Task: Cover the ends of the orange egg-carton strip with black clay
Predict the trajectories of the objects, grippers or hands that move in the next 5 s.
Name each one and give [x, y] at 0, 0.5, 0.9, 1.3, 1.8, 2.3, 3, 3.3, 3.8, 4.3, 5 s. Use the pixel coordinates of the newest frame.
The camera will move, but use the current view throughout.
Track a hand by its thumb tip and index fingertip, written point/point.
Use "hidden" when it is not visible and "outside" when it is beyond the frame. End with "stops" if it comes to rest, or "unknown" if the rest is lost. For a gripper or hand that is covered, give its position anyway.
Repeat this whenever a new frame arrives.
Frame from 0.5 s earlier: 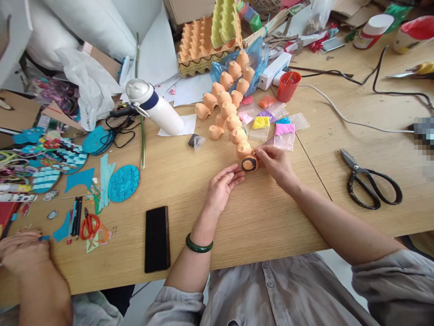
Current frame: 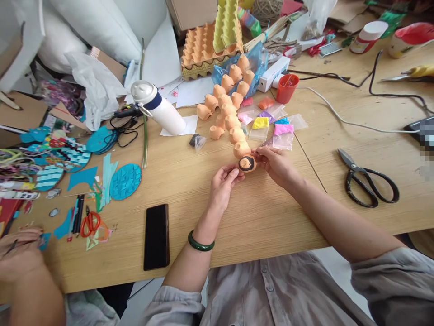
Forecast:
orange egg-carton strip with black clay tip: [235, 128] [228, 128] [225, 130] [224, 133] [222, 135] [223, 136] [224, 135] [226, 135] [238, 134] [255, 132] [264, 123]
left hand: [241, 169]/[236, 167] [239, 165]/[232, 170] [235, 166]/[234, 168] [236, 167]/[236, 170] [239, 169]/[237, 172] [237, 167]/[237, 171] [237, 167]/[235, 173] [239, 168]/[236, 175] [242, 178]/[235, 181] [237, 171]/[239, 169] [241, 172]/[240, 166]
right hand: [253, 148]/[255, 151] [254, 144]/[257, 152] [247, 158]/[249, 154] [245, 167]/[241, 165] [243, 168]/[238, 167] [242, 169]/[238, 165] [235, 168]/[246, 165] [238, 165]/[247, 167] [245, 154]/[244, 160] [244, 157]/[251, 161] [243, 160]/[253, 163]

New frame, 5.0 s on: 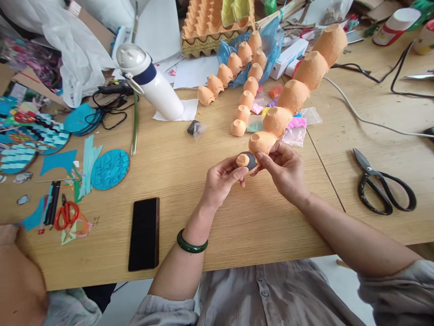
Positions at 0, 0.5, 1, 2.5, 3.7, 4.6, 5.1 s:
orange egg-carton strip with black clay tip: [286, 109] [283, 110] [289, 107] [276, 122] [281, 117] [270, 119] [270, 115]
left hand: [249, 167]/[247, 161] [252, 168]/[245, 161] [252, 168]/[246, 164] [251, 169]/[247, 162] [257, 174]/[247, 160] [253, 171]/[248, 164] [247, 167]/[247, 164]

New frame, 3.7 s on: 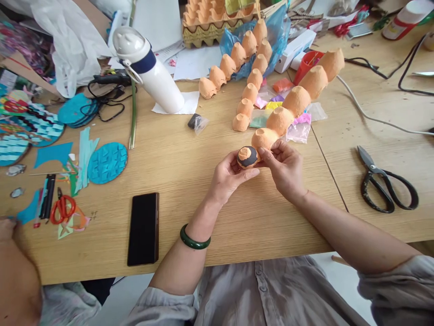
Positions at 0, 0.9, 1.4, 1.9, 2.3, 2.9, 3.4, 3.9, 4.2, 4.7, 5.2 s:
orange egg-carton strip with black clay tip: [288, 110] [276, 113] [277, 108] [263, 108] [272, 103] [279, 95] [270, 98] [279, 97] [278, 97] [265, 85] [268, 105]
left hand: [261, 170]/[250, 156] [257, 166]/[251, 159] [252, 162]/[251, 159] [258, 171]/[247, 170] [266, 179]/[256, 177] [265, 170]/[254, 177] [263, 169]/[254, 178] [262, 170]/[253, 178] [263, 171]/[254, 177] [264, 170]/[256, 175] [263, 168]/[253, 173]
right hand: [259, 147]/[267, 152] [258, 148]/[265, 151] [262, 146]/[267, 150] [261, 149]/[262, 150] [265, 140]/[256, 147] [263, 143]/[255, 145] [253, 155]/[255, 147] [254, 149]/[253, 151] [255, 147]/[253, 151] [250, 157]/[255, 148] [256, 141]/[261, 155]

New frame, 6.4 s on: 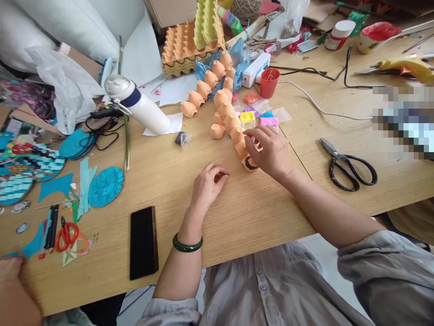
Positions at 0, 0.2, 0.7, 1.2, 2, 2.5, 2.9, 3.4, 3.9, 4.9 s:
orange egg-carton strip with black clay tip: [234, 129] [234, 129] [234, 129] [234, 129] [234, 129] [234, 129] [234, 124] [228, 113] [187, 111] [185, 128]
small pinch of black clay: [227, 175] [226, 166] [223, 160] [224, 163] [225, 164] [232, 156] [237, 150] [244, 142] [236, 144] [231, 153]
left hand: [226, 175]/[228, 175] [226, 164]/[223, 165] [222, 160]/[226, 159] [224, 161]/[228, 168] [225, 161]/[225, 167] [227, 167]/[228, 166] [246, 171]/[242, 175] [245, 171]/[241, 182] [227, 161]/[221, 181] [220, 156]/[221, 167]
right hand: [246, 135]/[242, 135] [230, 162]/[224, 160] [225, 165]/[225, 165] [225, 165]/[225, 165] [226, 161]/[228, 165] [247, 137]/[246, 141] [245, 140]/[245, 144] [245, 138]/[244, 142] [239, 146]/[237, 147] [231, 153]/[231, 154]

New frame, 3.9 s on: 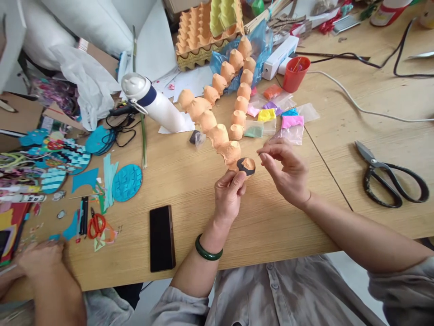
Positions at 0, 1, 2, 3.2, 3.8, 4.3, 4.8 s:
orange egg-carton strip with black clay tip: [216, 134] [212, 148] [215, 149] [211, 153] stops
small pinch of black clay: [258, 152] [250, 160] [250, 160] [246, 163] [247, 160] [248, 164] [247, 159]
left hand: [247, 170]/[238, 188] [238, 162]/[238, 173] [242, 165]/[244, 171] [240, 163]/[243, 172] [237, 163]/[241, 168] [240, 164]/[243, 175] [234, 162]/[238, 169]
right hand: [260, 155]/[258, 155] [250, 160]/[251, 161] [252, 161]/[251, 162] [247, 169]/[242, 166] [250, 164]/[245, 160] [247, 168]/[248, 169] [258, 164]/[249, 160]

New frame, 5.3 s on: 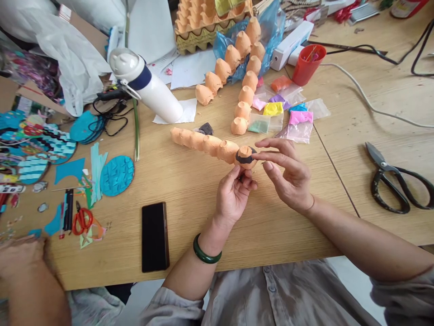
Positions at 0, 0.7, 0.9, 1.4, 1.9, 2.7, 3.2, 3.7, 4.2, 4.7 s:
orange egg-carton strip with black clay tip: [213, 146] [211, 146] [212, 145] [210, 146] [211, 146] [213, 146] [209, 144] [210, 144] [211, 143] [249, 132]
left hand: [239, 162]/[244, 165] [242, 165]/[240, 172] [240, 166]/[239, 173] [238, 165]/[239, 171] [240, 163]/[242, 171] [243, 164]/[244, 172] [234, 161]/[235, 168] [235, 161]/[236, 171] [235, 161]/[235, 174] [262, 180]/[255, 196]
right hand: [264, 162]/[250, 159] [271, 140]/[267, 154] [263, 148]/[264, 153] [263, 149]/[260, 148] [254, 163]/[253, 162] [249, 166]/[259, 158] [280, 131]/[266, 140] [294, 113]/[274, 145] [264, 140]/[263, 148] [269, 143]/[259, 158]

